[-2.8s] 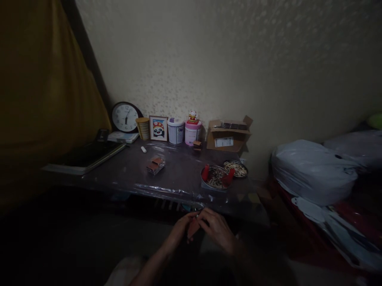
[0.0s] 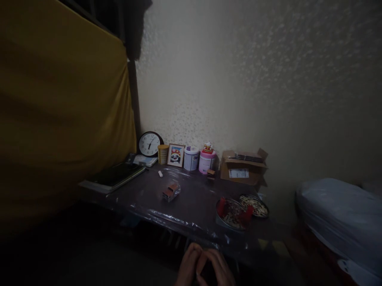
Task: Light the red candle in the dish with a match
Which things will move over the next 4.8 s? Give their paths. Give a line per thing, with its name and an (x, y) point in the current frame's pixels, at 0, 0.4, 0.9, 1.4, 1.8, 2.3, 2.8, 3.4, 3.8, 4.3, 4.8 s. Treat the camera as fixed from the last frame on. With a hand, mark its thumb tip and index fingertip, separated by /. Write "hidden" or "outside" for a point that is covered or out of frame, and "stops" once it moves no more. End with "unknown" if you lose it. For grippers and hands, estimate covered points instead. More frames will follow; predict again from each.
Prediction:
small brown matchbox: (201, 261) (201, 262) (202, 262) (206, 255) (208, 252) (208, 254) (209, 254) (210, 256) (210, 254) (208, 251) (209, 248)
left hand: (199, 247)/(199, 257) (199, 247)/(200, 258) (199, 248)/(200, 257) (201, 244)/(204, 240) (205, 252)/(206, 245) (205, 252)/(206, 248) (206, 252)/(206, 251) (206, 253)/(205, 251) (206, 251)/(205, 252) (204, 249)/(204, 251) (203, 250)/(202, 247)
right hand: (204, 274)/(203, 253) (204, 276)/(202, 254) (204, 274)/(202, 254) (211, 263)/(209, 249) (215, 253)/(213, 245) (220, 250)/(216, 247) (219, 250)/(216, 247) (219, 249)/(217, 249) (217, 247)/(215, 247) (222, 248)/(218, 248) (230, 249)/(224, 246)

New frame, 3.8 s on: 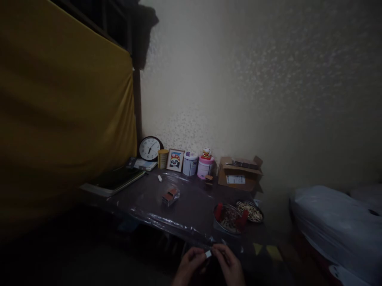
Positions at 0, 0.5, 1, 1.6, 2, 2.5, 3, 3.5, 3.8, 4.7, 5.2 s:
small brown matchbox: (207, 256) (206, 253) (206, 248) (206, 255) (201, 257) (205, 259) (206, 259) (184, 264) (180, 268) (180, 265) (179, 264)
wooden matchstick: (212, 248) (214, 246) (218, 244) (218, 251) (230, 249) (218, 254) (222, 256) (238, 233) (237, 226) (228, 208) (226, 205)
left hand: (203, 253)/(203, 255) (202, 250)/(202, 253) (201, 250)/(201, 247) (201, 256)/(203, 256) (198, 257)/(199, 256) (202, 261)/(202, 258) (202, 261)/(202, 256) (182, 262)/(184, 260) (179, 265)/(181, 264) (180, 263)/(181, 264) (178, 261)/(181, 263)
right hand: (214, 250)/(212, 250) (218, 250)/(215, 250) (226, 250)/(220, 247) (227, 262)/(222, 261) (234, 251)/(230, 251) (226, 263)/(221, 261) (230, 262)/(223, 258) (248, 242)/(243, 240) (244, 231)/(242, 230) (231, 211)/(232, 211) (230, 207)/(229, 208)

